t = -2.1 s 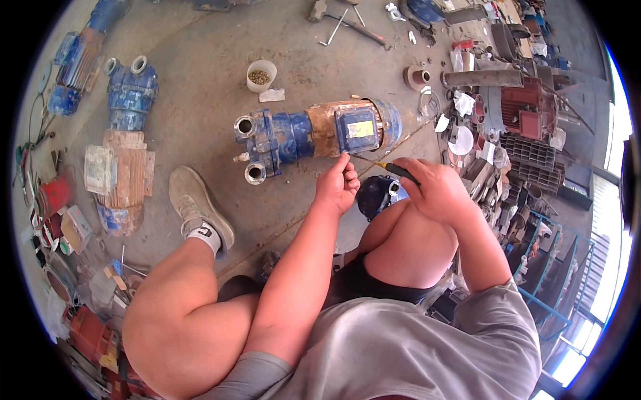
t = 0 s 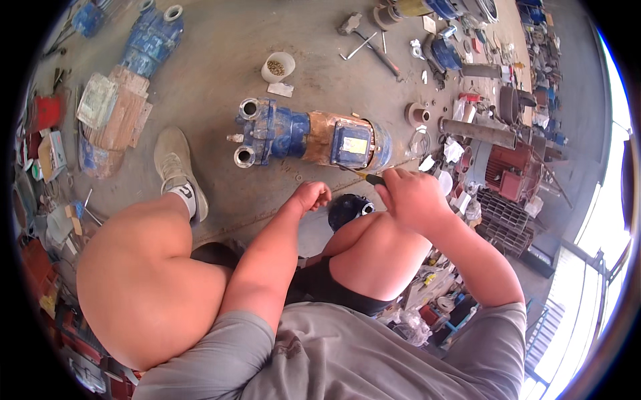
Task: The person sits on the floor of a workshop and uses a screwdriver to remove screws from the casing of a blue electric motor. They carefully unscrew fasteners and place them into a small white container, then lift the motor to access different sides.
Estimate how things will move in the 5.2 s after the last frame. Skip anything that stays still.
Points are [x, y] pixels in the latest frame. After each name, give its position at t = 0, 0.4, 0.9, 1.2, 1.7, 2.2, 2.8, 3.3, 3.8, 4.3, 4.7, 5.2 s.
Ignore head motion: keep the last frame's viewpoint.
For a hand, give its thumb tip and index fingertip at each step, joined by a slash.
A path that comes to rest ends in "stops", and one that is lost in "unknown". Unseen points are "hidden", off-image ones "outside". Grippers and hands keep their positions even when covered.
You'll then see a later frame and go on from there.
left hand: [323, 188]/[327, 197] [343, 175]/[358, 178] [348, 165]/[356, 166] [348, 163]/[353, 165] [346, 163]/[352, 164] [349, 160]/[354, 162] [350, 162]/[357, 160] [351, 162]/[361, 166] [351, 161]/[361, 164] stops
right hand: [385, 189]/[395, 184] [374, 184]/[375, 175] [383, 172]/[382, 182] [380, 175]/[388, 174] [377, 185]/[387, 178] [378, 183]/[388, 176] [383, 184]/[389, 176] [380, 189]/[384, 178] [383, 186]/[388, 182] [384, 191]/[388, 179] [384, 184]/[395, 175] [382, 186]/[383, 176]

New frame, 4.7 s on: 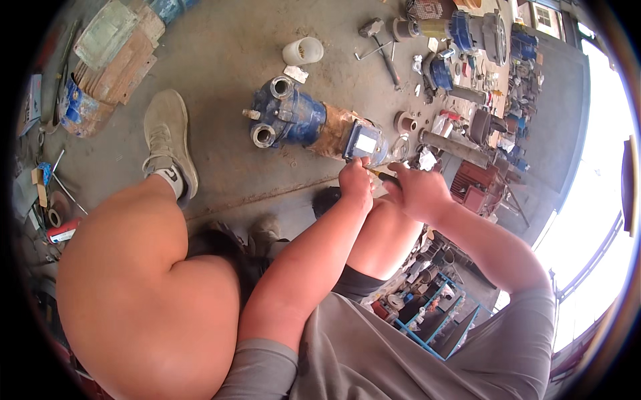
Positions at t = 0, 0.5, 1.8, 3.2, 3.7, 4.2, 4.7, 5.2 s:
left hand: [358, 157]/[367, 159] [359, 159]/[368, 161] [357, 156]/[368, 157] [341, 157]/[340, 155] [340, 160]/[340, 156] [329, 158]/[329, 157] [321, 174]/[328, 167] [325, 178]/[337, 175]
right hand: [393, 185]/[401, 178] [392, 186]/[392, 177] [385, 183]/[389, 177] [391, 183]/[391, 179] [389, 179]/[397, 174] [391, 176]/[392, 166] [391, 180]/[393, 177] [388, 173]/[387, 177]

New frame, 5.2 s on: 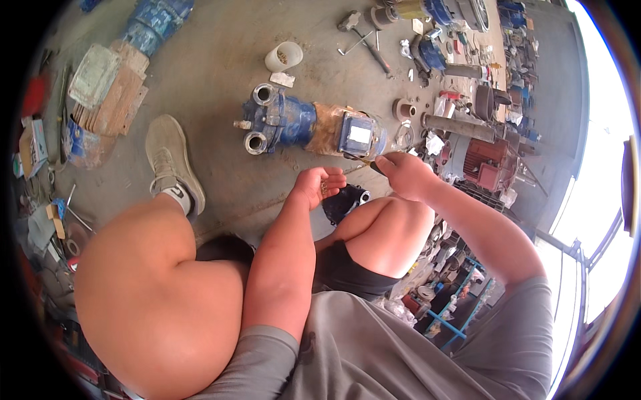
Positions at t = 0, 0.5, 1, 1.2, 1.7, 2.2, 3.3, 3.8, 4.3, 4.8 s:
black and yellow screwdriver: [370, 163] [371, 160] [399, 147] [417, 133] [408, 129] stops
handful of small brass screws: [324, 187] [334, 187] [327, 175] [339, 180] [347, 166] [345, 160] [313, 123] hidden hidden hidden
left hand: [327, 175]/[339, 171] [345, 181]/[358, 182] [341, 168]/[357, 177] [352, 173]/[367, 173] [349, 162]/[370, 148] [353, 150]/[368, 148] [317, 112]/[324, 102] [313, 110]/[322, 98] [324, 103]/[334, 95] [321, 109]/[332, 109]
right hand: [384, 160]/[385, 164] [380, 161]/[375, 168] [406, 141]/[400, 141] [435, 131]/[424, 134] [421, 125]/[414, 127] [421, 125]/[413, 127] [410, 125]/[419, 127] [417, 140]/[421, 132] [413, 139]/[419, 134] [419, 125]/[415, 132]

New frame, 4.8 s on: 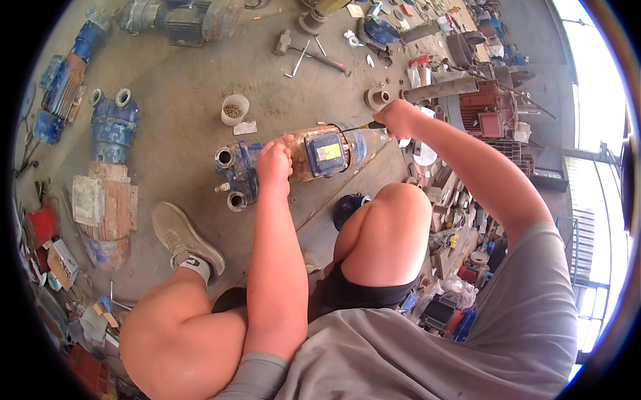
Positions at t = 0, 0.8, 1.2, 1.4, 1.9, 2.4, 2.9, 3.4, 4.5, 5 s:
black and yellow screwdriver: [368, 126] [365, 131] [342, 128] [341, 130] [338, 135] [333, 136] [330, 129] stops
left hand: [282, 145]/[293, 140] [301, 147]/[304, 142] [303, 144]/[303, 141] [305, 143]/[305, 139] [304, 146]/[305, 139] [311, 148]/[306, 135] [325, 137]/[321, 130] [322, 137]/[317, 130] [321, 140]/[319, 135] [312, 140]/[310, 132]
right hand: [380, 117]/[381, 124] [370, 125]/[372, 116] [353, 129]/[350, 120] [351, 131]/[348, 123] [351, 140]/[343, 135] [361, 142]/[342, 138] [341, 132]/[339, 118] [343, 130]/[335, 115] [342, 136]/[342, 121] [334, 139]/[333, 123]

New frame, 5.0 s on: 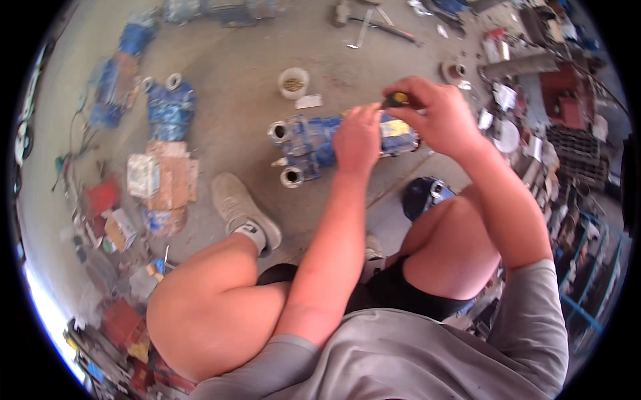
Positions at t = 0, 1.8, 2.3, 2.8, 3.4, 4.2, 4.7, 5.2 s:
black and yellow screwdriver: [387, 103] [445, 141] [441, 145] [443, 148] [443, 151] [450, 146] [389, 81] [393, 95]
left hand: [377, 114]/[375, 105] [369, 112]/[370, 114] [423, 148]/[425, 159] [448, 149]/[446, 162] [443, 144]/[449, 157] [424, 129]/[422, 136] [420, 64]/[442, 53] outside/[390, 18]
right hand: [394, 112]/[394, 93] [463, 147]/[464, 131] [459, 153]/[470, 141] [462, 153]/[473, 144] [465, 159]/[464, 158] [470, 146]/[468, 152] [391, 98]/[399, 94] [391, 104]/[400, 101]

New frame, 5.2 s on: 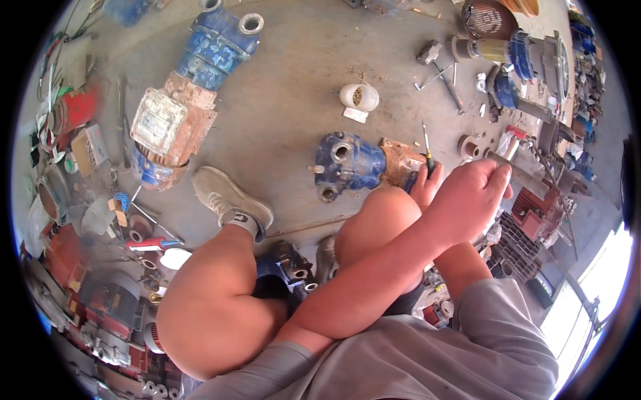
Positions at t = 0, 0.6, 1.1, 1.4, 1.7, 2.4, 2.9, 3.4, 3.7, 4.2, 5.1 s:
black and yellow screwdriver: [429, 158] [427, 153] [425, 149] [401, 121] [362, 100] [321, 86] [181, 71] [193, 115] [197, 120] [191, 127] [159, 117]
handful of small brass screws: hidden hidden hidden [160, 356] [96, 228] hidden hidden [139, 163] [141, 161] [139, 162] hidden
single small screw: hidden hidden hidden hidden hidden hidden hidden [137, 151] [156, 145] [153, 153] [161, 128]
left hand: [506, 168]/[502, 191] [498, 156]/[514, 150] [305, 275]/[308, 238] [125, 329]/[134, 292] [79, 194]/[100, 200] [130, 119]/[135, 98] [115, 125]/[131, 112] [160, 152]/[155, 141] [163, 152]/[158, 142] [162, 153]/[160, 142] [184, 115]/[174, 111]
right hand: [424, 165]/[430, 164] [412, 162]/[423, 160] [422, 161]/[430, 155] [397, 128]/[397, 120] [359, 107]/[360, 100] [323, 94]/[330, 87] [206, 104]/[169, 71] [220, 119]/[212, 96] [223, 124]/[215, 100] [219, 129]/[209, 107] [180, 102]/[162, 87]

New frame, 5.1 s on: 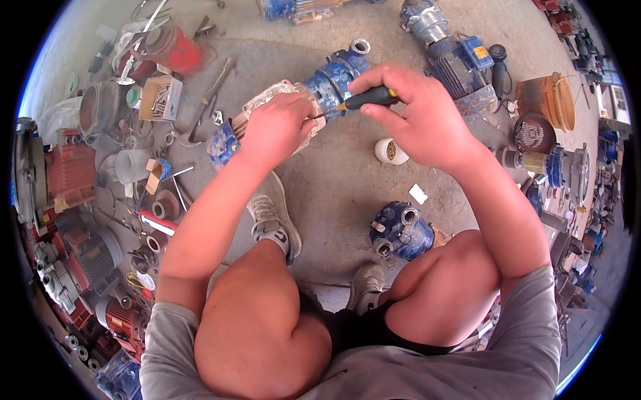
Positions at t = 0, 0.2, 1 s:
black and yellow screwdriver: [343, 107] [338, 110] [326, 91]
right hand: [372, 109]/[364, 88] [360, 116]/[348, 97] [321, 96]/[338, 79]

